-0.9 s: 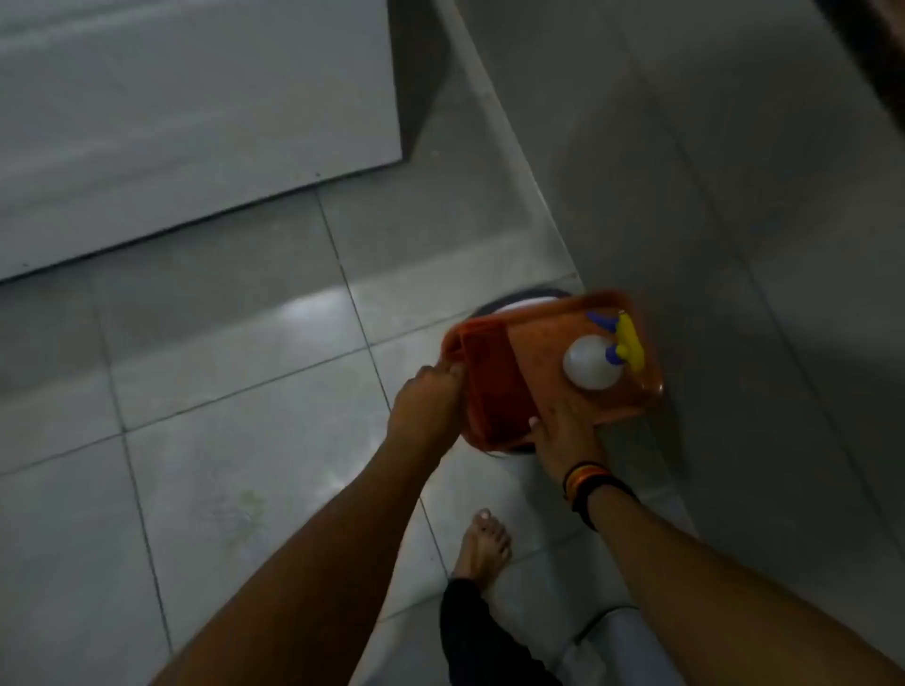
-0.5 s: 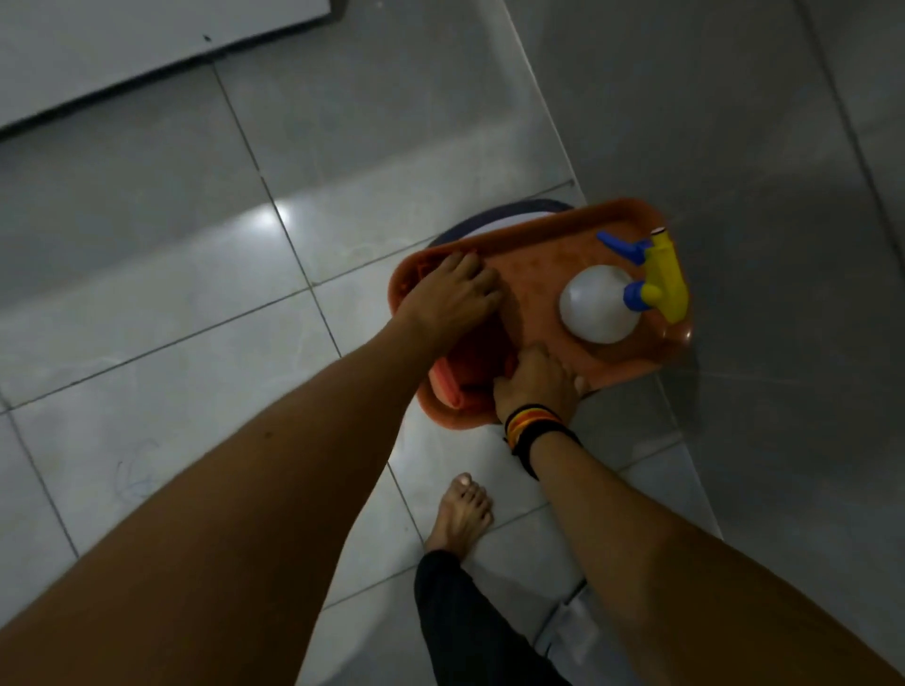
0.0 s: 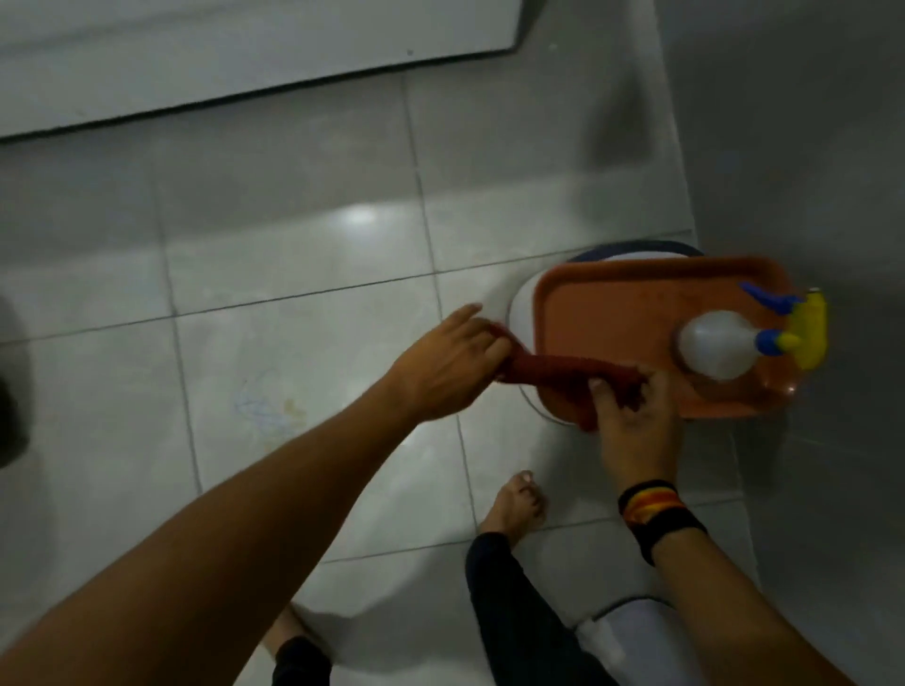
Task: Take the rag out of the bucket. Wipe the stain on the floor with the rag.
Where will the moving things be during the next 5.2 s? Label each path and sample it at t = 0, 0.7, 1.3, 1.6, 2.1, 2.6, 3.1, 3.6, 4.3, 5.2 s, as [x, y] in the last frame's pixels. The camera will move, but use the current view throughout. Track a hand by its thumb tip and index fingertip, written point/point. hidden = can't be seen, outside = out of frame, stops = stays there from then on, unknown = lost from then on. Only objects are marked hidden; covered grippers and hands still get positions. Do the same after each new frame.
folded red rag: [563, 376] [340, 503] [311, 526] [349, 460] [340, 473] [313, 463] [281, 442] [257, 386] [304, 466] [241, 474]
left hand: [496, 363]/[498, 352] [336, 544]/[331, 528] [294, 559]/[236, 531] [296, 559]/[228, 531] [286, 536]/[215, 525] [278, 507]/[207, 501] [281, 500]/[212, 487] [283, 500]/[212, 486] [267, 524]/[205, 511] [275, 538]/[205, 513]
right hand: [593, 380]/[617, 370] [339, 468]/[343, 442] [307, 532]/[295, 502] [337, 459]/[352, 425] [329, 469]/[331, 438] [308, 463]/[297, 435] [276, 450]/[260, 427] [249, 387]/[239, 360] [300, 489]/[289, 464] [240, 491]/[219, 477]

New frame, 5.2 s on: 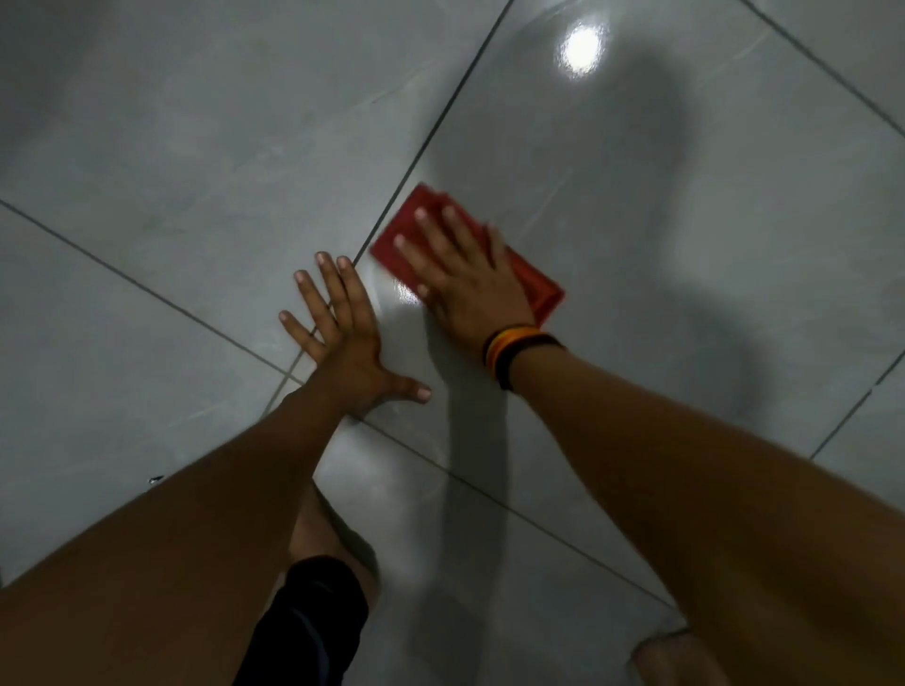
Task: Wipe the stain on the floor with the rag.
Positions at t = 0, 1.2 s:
folded red rag: [465, 265] outside
left hand: [439, 401]/[346, 271] outside

